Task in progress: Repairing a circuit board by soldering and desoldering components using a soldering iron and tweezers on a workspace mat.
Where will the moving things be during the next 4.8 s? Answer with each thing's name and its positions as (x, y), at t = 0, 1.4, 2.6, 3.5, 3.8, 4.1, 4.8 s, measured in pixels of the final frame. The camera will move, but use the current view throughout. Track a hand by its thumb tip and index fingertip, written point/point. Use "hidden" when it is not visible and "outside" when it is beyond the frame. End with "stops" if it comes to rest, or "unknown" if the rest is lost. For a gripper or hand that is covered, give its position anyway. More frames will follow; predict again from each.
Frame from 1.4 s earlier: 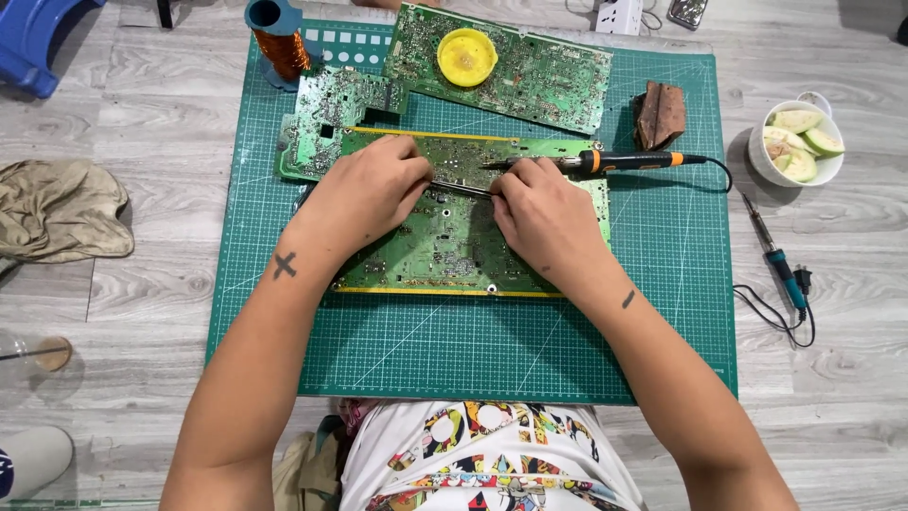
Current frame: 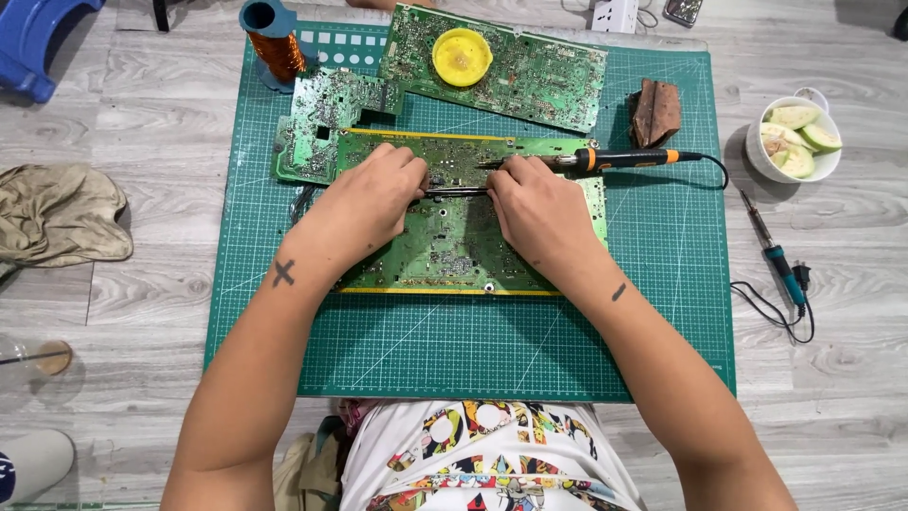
metal tweezers: (463, 192) (464, 194) (463, 194) (553, 160) (596, 141) (588, 138) (578, 119)
left hand: (405, 188)/(413, 185) (423, 200)/(415, 205) (418, 195)/(409, 203) (448, 180)/(448, 168) (461, 193)/(462, 188) (438, 176)/(450, 152) (439, 176)/(431, 175)
right hand: (493, 183)/(500, 183) (495, 178)/(498, 184) (496, 184)/(496, 182) (595, 153)/(602, 147) (630, 140)/(635, 130) (616, 146)/(620, 132) (606, 131)/(602, 113)

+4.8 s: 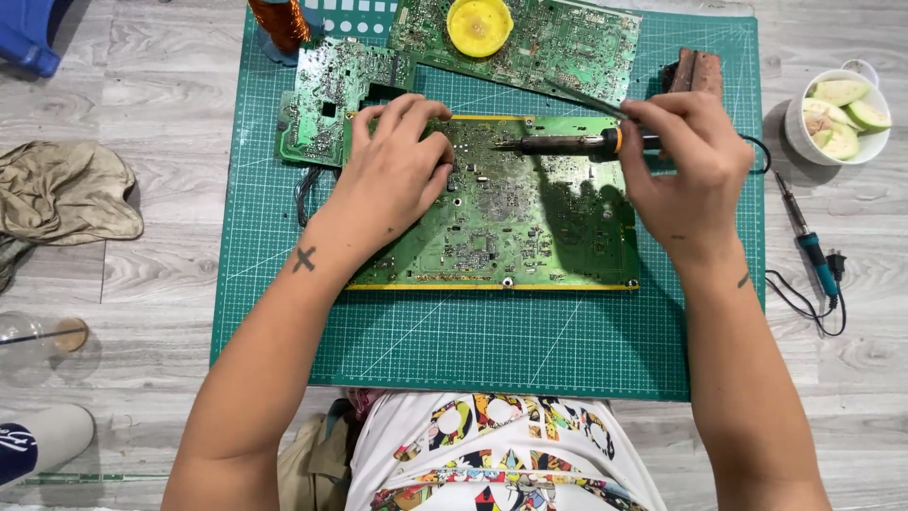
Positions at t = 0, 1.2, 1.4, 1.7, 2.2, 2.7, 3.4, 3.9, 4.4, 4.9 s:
metal tweezers: (599, 105) (549, 157) (544, 163) (541, 159) (552, 225) (504, 219) (479, 221) stops
left hand: (445, 167)/(437, 165) (443, 178)/(439, 172) (450, 175)/(440, 171) (444, 156)/(439, 152) (424, 146)/(424, 141) (426, 153)/(425, 143) (429, 175)/(429, 154) (441, 216)/(430, 153) (446, 232)/(433, 151) (449, 235)/(426, 139)
right hand: (629, 119)/(626, 98) (579, 175)/(564, 153) (580, 173)/(569, 154) (573, 176)/(561, 154) (509, 206)/(511, 190) (473, 208)/(466, 184) (457, 199)/(452, 178) (462, 203)/(449, 180) (462, 199)/(446, 171) (462, 183)/(452, 167)

